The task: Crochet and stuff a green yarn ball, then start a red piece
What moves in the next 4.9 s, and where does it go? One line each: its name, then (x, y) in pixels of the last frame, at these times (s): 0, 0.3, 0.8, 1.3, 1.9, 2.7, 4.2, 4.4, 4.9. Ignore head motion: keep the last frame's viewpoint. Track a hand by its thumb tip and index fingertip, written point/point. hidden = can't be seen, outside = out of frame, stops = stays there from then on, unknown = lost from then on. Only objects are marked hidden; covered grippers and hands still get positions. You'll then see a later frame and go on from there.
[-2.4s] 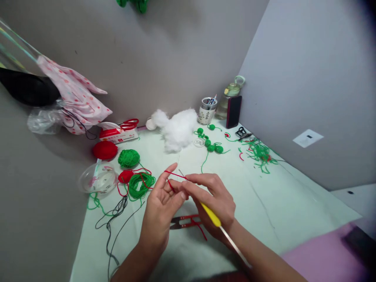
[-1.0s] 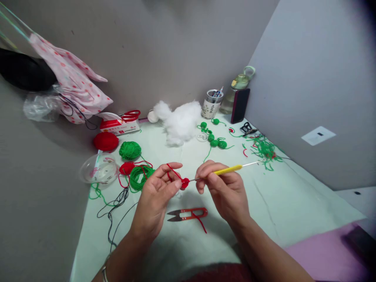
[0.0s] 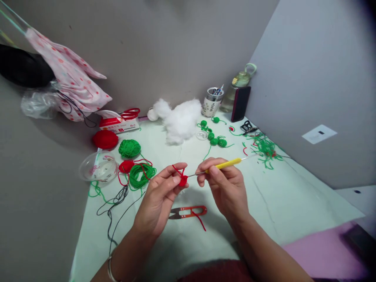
yellow-handled crochet hook: (226, 164) (224, 171) (227, 170) (222, 161) (234, 174) (221, 173) (209, 201) (228, 172) (230, 181)
left hand: (183, 175)/(184, 166) (188, 175)/(185, 163) (186, 175)/(181, 159) (186, 176)/(184, 159) (185, 173)/(183, 161) (188, 175)/(185, 161) (191, 178)/(181, 158) (190, 177)/(188, 161) (188, 175)/(188, 163)
right hand: (208, 168)/(201, 170) (196, 172)/(188, 173) (202, 172)/(192, 172) (208, 164)/(199, 170) (206, 174)/(197, 173) (200, 170)/(192, 171) (195, 180)/(185, 176) (204, 173)/(195, 173) (203, 177)/(193, 174)

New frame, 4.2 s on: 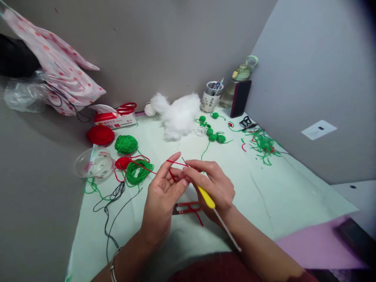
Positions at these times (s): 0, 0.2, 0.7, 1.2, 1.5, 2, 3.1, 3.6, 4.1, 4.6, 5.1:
yellow-handled crochet hook: (206, 197) (227, 168) (229, 178) (206, 203) (225, 165) (224, 161) (227, 192) (226, 171) (226, 183) (223, 164) (226, 183)
small red crochet piece: (175, 175) (188, 176) (187, 175) (178, 174) (182, 175) stops
left hand: (188, 174)/(179, 154) (187, 174)/(185, 157) (185, 171)/(186, 159) (185, 170)/(182, 158) (182, 168)/(177, 156) (183, 169)/(182, 160) (186, 174)/(179, 157) stops
right hand: (192, 176)/(182, 173) (202, 169)/(193, 169) (201, 173)/(191, 171) (190, 179)/(179, 176) (202, 166)/(194, 167) (205, 163)/(197, 165) (197, 183)/(186, 182) (204, 172)/(194, 173) (197, 180)/(188, 180) (204, 164)/(196, 168) (197, 179)/(189, 178)

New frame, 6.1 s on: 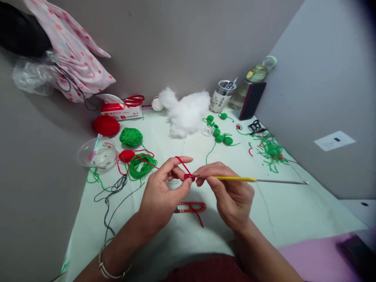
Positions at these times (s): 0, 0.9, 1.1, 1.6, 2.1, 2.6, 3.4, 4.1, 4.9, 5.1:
yellow-handled crochet hook: (236, 179) (225, 165) (225, 163) (226, 170) (233, 175) (228, 173) (249, 175) (242, 168) (235, 178) (235, 172)
left hand: (191, 178)/(191, 160) (190, 180)/(195, 162) (192, 180)/(194, 161) (192, 184)/(197, 163) (192, 184)/(192, 159) (189, 181)/(192, 160) (190, 173)/(187, 153) (201, 179)/(190, 151) (200, 179)/(193, 154) (195, 173)/(194, 155)
right hand: (208, 177)/(200, 177) (205, 168)/(197, 173) (207, 166)/(201, 171) (206, 175)/(197, 179) (209, 178)/(200, 182) (206, 173)/(199, 173) (221, 172)/(214, 171) (220, 170)/(212, 172) (208, 174)/(200, 172) (211, 171)/(203, 170)

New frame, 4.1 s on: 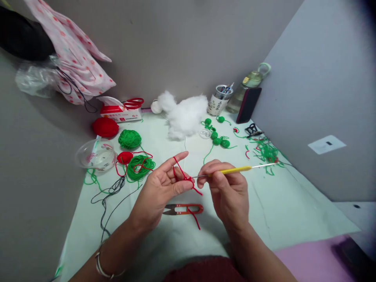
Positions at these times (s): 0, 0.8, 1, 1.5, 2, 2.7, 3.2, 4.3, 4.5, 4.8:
yellow-handled crochet hook: (235, 170) (229, 179) (229, 174) (236, 186) (231, 175) (240, 176) (228, 179) (212, 174) (211, 174) (196, 173)
small red crochet piece: (188, 181) (188, 179) (188, 178) (187, 178) (190, 179) (189, 179) (195, 181) (186, 181) (191, 183) (180, 179)
left hand: (197, 181)/(187, 153) (196, 180)/(190, 156) (191, 175)/(190, 157) (189, 172)/(189, 157) (192, 174)/(190, 157) (192, 173)/(189, 158) (194, 177)/(183, 150) (189, 172)/(186, 175) (193, 173)/(188, 171) (182, 172)/(174, 172)
right hand: (215, 171)/(207, 173) (204, 175)/(196, 173) (206, 172)/(199, 172) (204, 177)/(196, 172) (207, 173)/(200, 171) (215, 172)/(206, 173) (202, 176)/(194, 177) (197, 173)/(189, 171) (197, 174)/(190, 170) (186, 180)/(184, 192)

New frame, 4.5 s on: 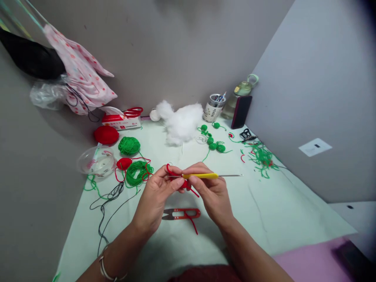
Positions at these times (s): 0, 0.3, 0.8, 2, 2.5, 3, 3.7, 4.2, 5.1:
yellow-handled crochet hook: (202, 175) (190, 176) (189, 185) (184, 199) (183, 206) (182, 200) (181, 193) (184, 196) (185, 195)
small red crochet piece: (185, 185) (175, 181) (174, 186) stops
left hand: (187, 175)/(182, 173) (176, 175)/(170, 175) (177, 178)/(174, 181) (179, 184)/(173, 187) (180, 189)/(178, 188) (174, 182)/(175, 186) (179, 185)/(175, 187) (176, 183)/(173, 186) (176, 183)/(174, 188)
right hand: (190, 176)/(183, 172) (181, 183)/(179, 194) (183, 188)/(181, 189) (181, 177)/(183, 183) (181, 174)/(187, 182) (174, 192)/(171, 195) (179, 183)/(176, 187) (178, 183)/(178, 186) (175, 186)/(180, 188)

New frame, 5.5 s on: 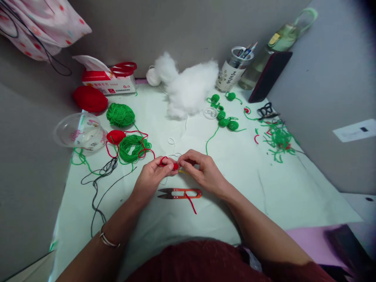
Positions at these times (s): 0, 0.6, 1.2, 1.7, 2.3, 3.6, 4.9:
yellow-handled crochet hook: (184, 173) (182, 174) (181, 174) (181, 174) (181, 174) (181, 174) (197, 189)
small red crochet piece: (175, 166) (175, 166) (175, 168) (175, 167) (170, 168) (165, 161) (170, 164)
orange thread snips: (180, 193) (180, 193) (180, 193) (180, 193) (180, 193) (187, 164) (203, 145)
left hand: (176, 163)/(173, 167) (176, 164)/(174, 168) (178, 166)/(171, 168) (175, 166)/(174, 164) (175, 166)/(167, 165) (169, 161)/(163, 159) (172, 166)/(166, 168)
right hand: (181, 163)/(179, 167) (176, 168)/(181, 169) (182, 169)/(182, 173) (182, 170)/(182, 174) (189, 166)/(190, 171) (182, 168)/(184, 161) (175, 181)/(166, 175)

